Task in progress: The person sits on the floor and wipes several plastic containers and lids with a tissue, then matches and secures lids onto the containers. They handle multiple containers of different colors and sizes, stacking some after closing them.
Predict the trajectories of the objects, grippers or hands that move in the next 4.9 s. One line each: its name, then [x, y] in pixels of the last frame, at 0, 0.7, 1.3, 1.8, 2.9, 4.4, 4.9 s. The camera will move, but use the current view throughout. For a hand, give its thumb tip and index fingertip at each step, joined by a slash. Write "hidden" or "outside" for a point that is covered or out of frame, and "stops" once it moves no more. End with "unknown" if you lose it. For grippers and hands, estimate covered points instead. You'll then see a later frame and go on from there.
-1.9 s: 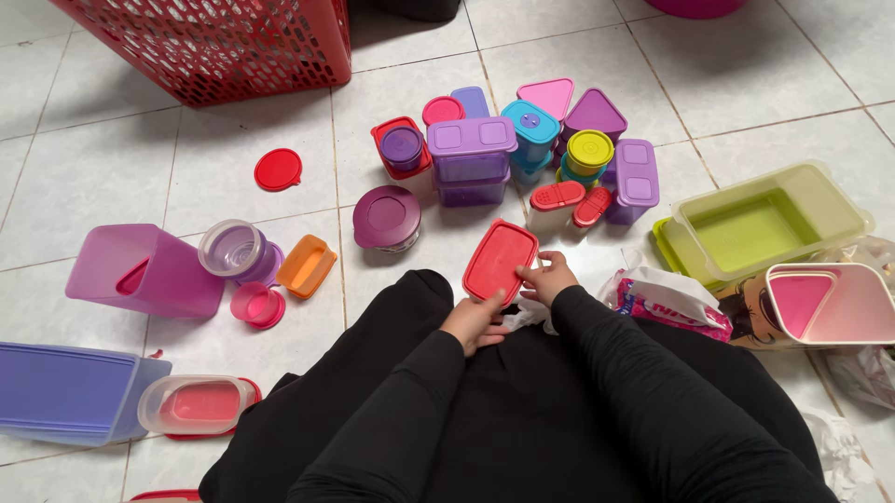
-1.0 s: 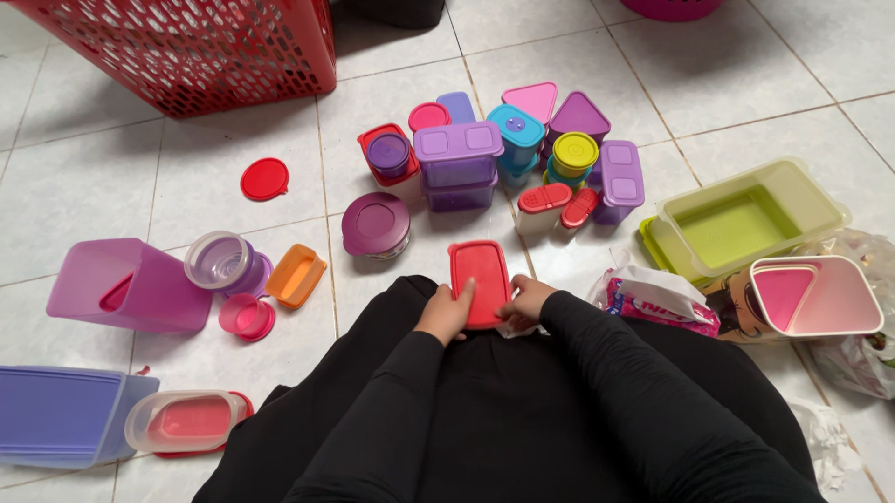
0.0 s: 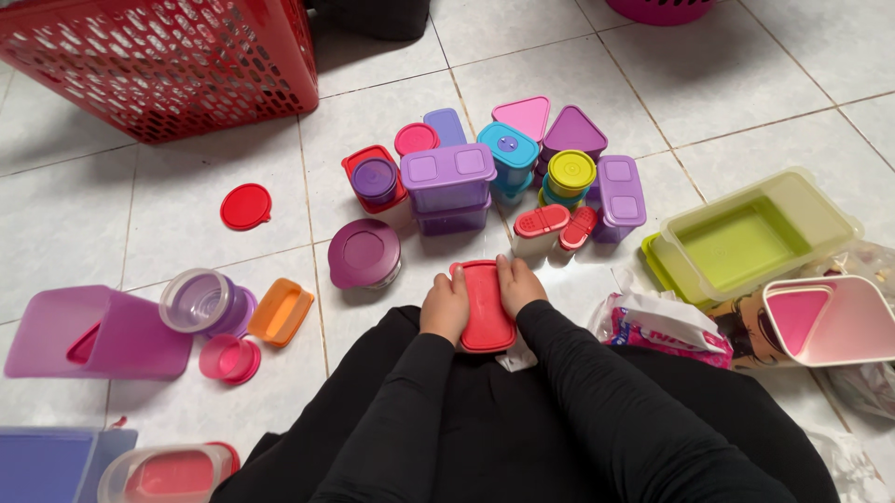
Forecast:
tall clear container with red lid: [484, 306] [483, 316] [485, 313] [478, 286] [346, 245] [337, 238] [337, 238]
small orange container: [280, 312] [280, 312] [280, 312] [280, 312] [280, 312] [334, 325] [483, 312]
small orange lid: hidden hidden hidden hidden hidden [232, 342] [291, 317]
left hand: [459, 270]/[451, 290] [467, 270]/[468, 290] [474, 263]/[470, 285] [452, 256]/[446, 281] [354, 283]/[343, 277] [329, 295]/[334, 300] [318, 327]/[286, 303]
right hand: [500, 256]/[508, 274] [487, 262]/[505, 279] [489, 258]/[505, 275] [497, 252]/[486, 267] [391, 257]/[387, 243] [336, 353]/[345, 336] [474, 335]/[490, 317]

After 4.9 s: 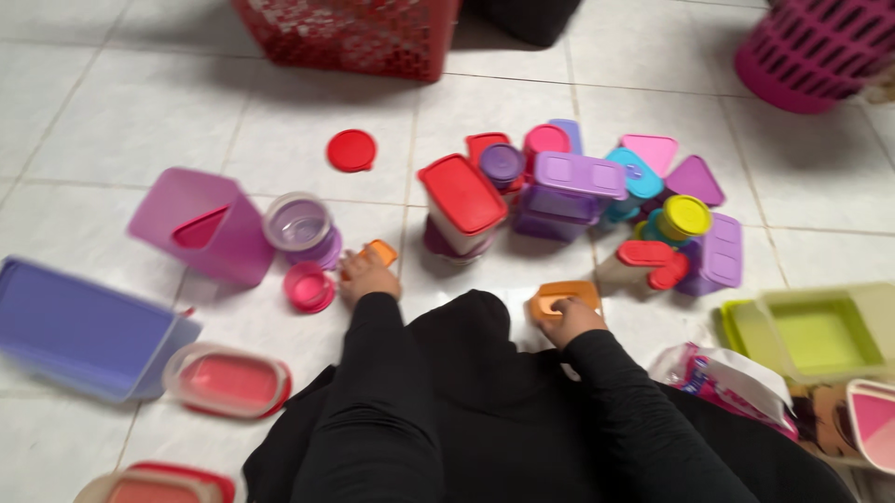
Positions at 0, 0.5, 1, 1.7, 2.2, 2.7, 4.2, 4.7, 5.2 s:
small orange lid: [372, 257] [449, 280] [607, 345] [642, 398] [640, 352] [613, 314] [597, 393] stops
white tissue: [571, 372] [590, 350] [616, 319] [606, 339] [591, 287] [600, 284] [550, 309] [585, 292] [594, 327]
left hand: [386, 274]/[361, 243] [450, 299]/[429, 286] [596, 335]/[589, 316] [583, 311]/[618, 315] [583, 313]/[591, 294] [567, 284]/[566, 282] [543, 334]/[511, 306] [543, 271]/[562, 280] [545, 264]/[545, 267]
right hand: [540, 321]/[556, 309] [548, 358]/[549, 347] [638, 324]/[628, 307] [620, 340]/[628, 325] [598, 306]/[596, 289] [611, 305]/[614, 289] [559, 314]/[562, 307] [608, 297]/[607, 283] [583, 362]/[551, 333]

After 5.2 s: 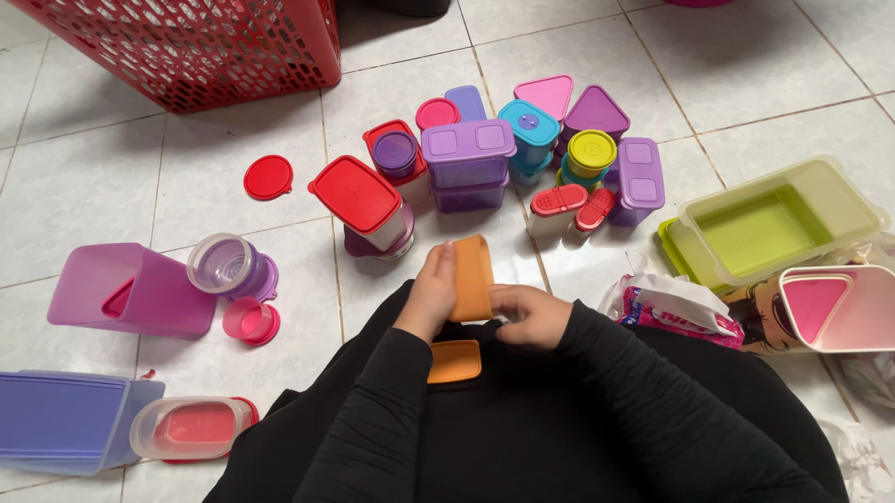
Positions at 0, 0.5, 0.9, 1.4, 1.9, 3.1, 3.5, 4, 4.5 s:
small orange container: [471, 278] [515, 278] [490, 268] [512, 273] [492, 256] [517, 323] [521, 298] [505, 288] [472, 304]
white tissue: [516, 296] [529, 333] [536, 312] [546, 286] [555, 228] [507, 264] [564, 302] [533, 311] [479, 407]
left hand: [450, 246]/[461, 248] [516, 300]/[495, 247] [446, 248]/[468, 230] [510, 284]/[485, 232] [465, 250]/[492, 257] [505, 274]/[501, 280] [484, 273]/[499, 282] [454, 288]/[491, 276] [400, 280]/[463, 287]
right hand: [500, 333]/[466, 312] [512, 321]/[486, 290] [500, 306]/[492, 279] [543, 265]/[511, 252] [553, 231]/[556, 214] [538, 252]/[522, 232] [547, 243]/[506, 244] [500, 333]/[521, 282] [470, 409]/[453, 366]

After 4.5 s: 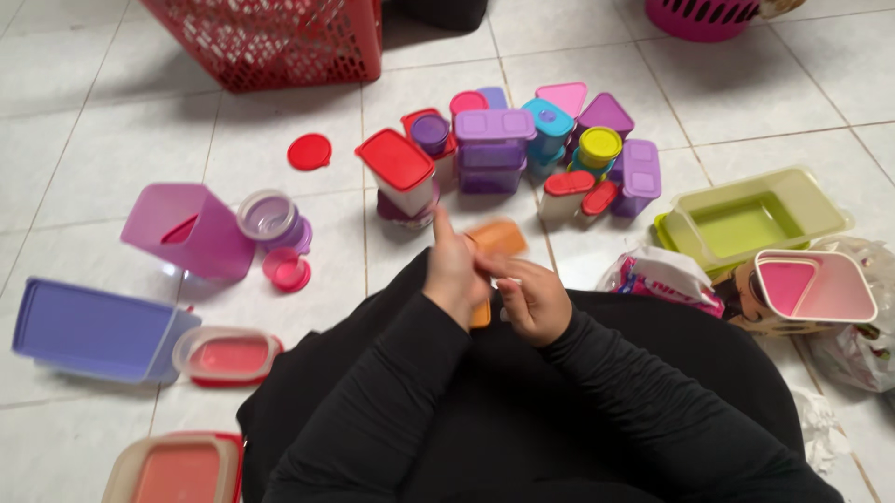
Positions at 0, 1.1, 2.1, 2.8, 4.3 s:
small orange container: [494, 242] [436, 268] [488, 278] [494, 284] [508, 293]
small orange lid: [480, 314] [504, 257] [495, 268] [515, 281] [513, 285]
white tissue: [503, 284] [521, 393] stops
left hand: [440, 213]/[488, 228] [445, 282]/[435, 271] [489, 298]/[473, 257] [463, 284]/[477, 246] [497, 309]/[487, 262]
right hand: [498, 281]/[484, 260] [529, 257]/[531, 228] [508, 259]/[518, 232] [535, 243]/[523, 242] [544, 267]/[527, 236]

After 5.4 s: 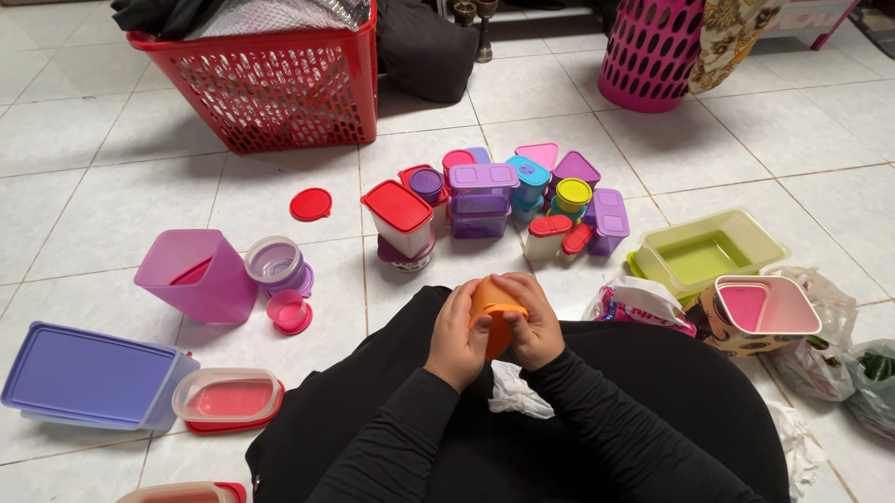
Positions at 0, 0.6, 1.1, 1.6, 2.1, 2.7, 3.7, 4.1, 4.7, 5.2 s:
small orange container: [494, 313] [507, 299] [511, 315] [491, 298] [505, 297] [495, 322] [486, 252] stops
small orange lid: [503, 320] [521, 306] [530, 328] [507, 305] [505, 274] [495, 308] [484, 245] stops
white tissue: [517, 391] [517, 391] [517, 391] [517, 391] [517, 391] [517, 391] [517, 391] [498, 352] [216, 388] [215, 397]
left hand: [491, 316]/[479, 279] [483, 303]/[502, 295] [516, 340]/[514, 305] [461, 294]/[504, 304] [485, 314]/[476, 273] [475, 328]/[482, 302] [461, 300]/[447, 286] [437, 296]/[423, 291] [220, 383]/[218, 376] [223, 471]/[203, 465]
right hand: [506, 314]/[494, 278] [552, 270]/[522, 261] [539, 291]/[517, 274] [527, 290]/[511, 254] [511, 322]/[522, 276] [501, 334]/[499, 306] [468, 285]/[478, 275] [499, 351]/[490, 344] [243, 388]/[226, 374] [233, 435]/[247, 409]

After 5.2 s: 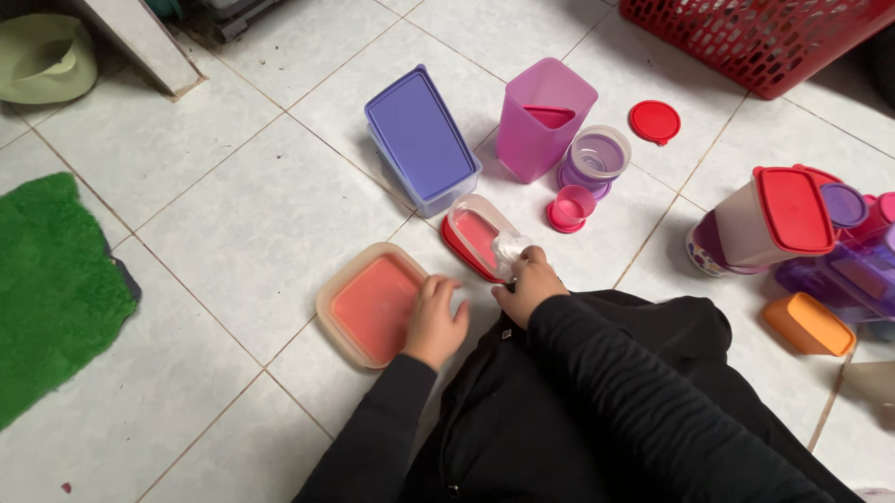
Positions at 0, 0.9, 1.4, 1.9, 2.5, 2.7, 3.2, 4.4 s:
white tissue: [509, 253] [531, 224] outside [821, 436] [754, 460] [879, 445] [835, 491] hidden
clear oval container: [482, 233] [505, 193] [734, 365] [758, 401] [725, 385] [742, 435] [764, 438] [773, 479]
left hand: [464, 304]/[456, 287] [501, 227]/[491, 218] [820, 345]/[843, 356] [840, 386]/[838, 393] [796, 385]/[793, 387] [817, 411]/[837, 440] [881, 490]/[871, 405] outside
right hand: [497, 292]/[514, 279] [512, 286]/[530, 241] [862, 477]/[820, 402] outside/[794, 494] [771, 484]/[732, 461] outside/[839, 448] [869, 500]/[822, 462] outside/[882, 445]

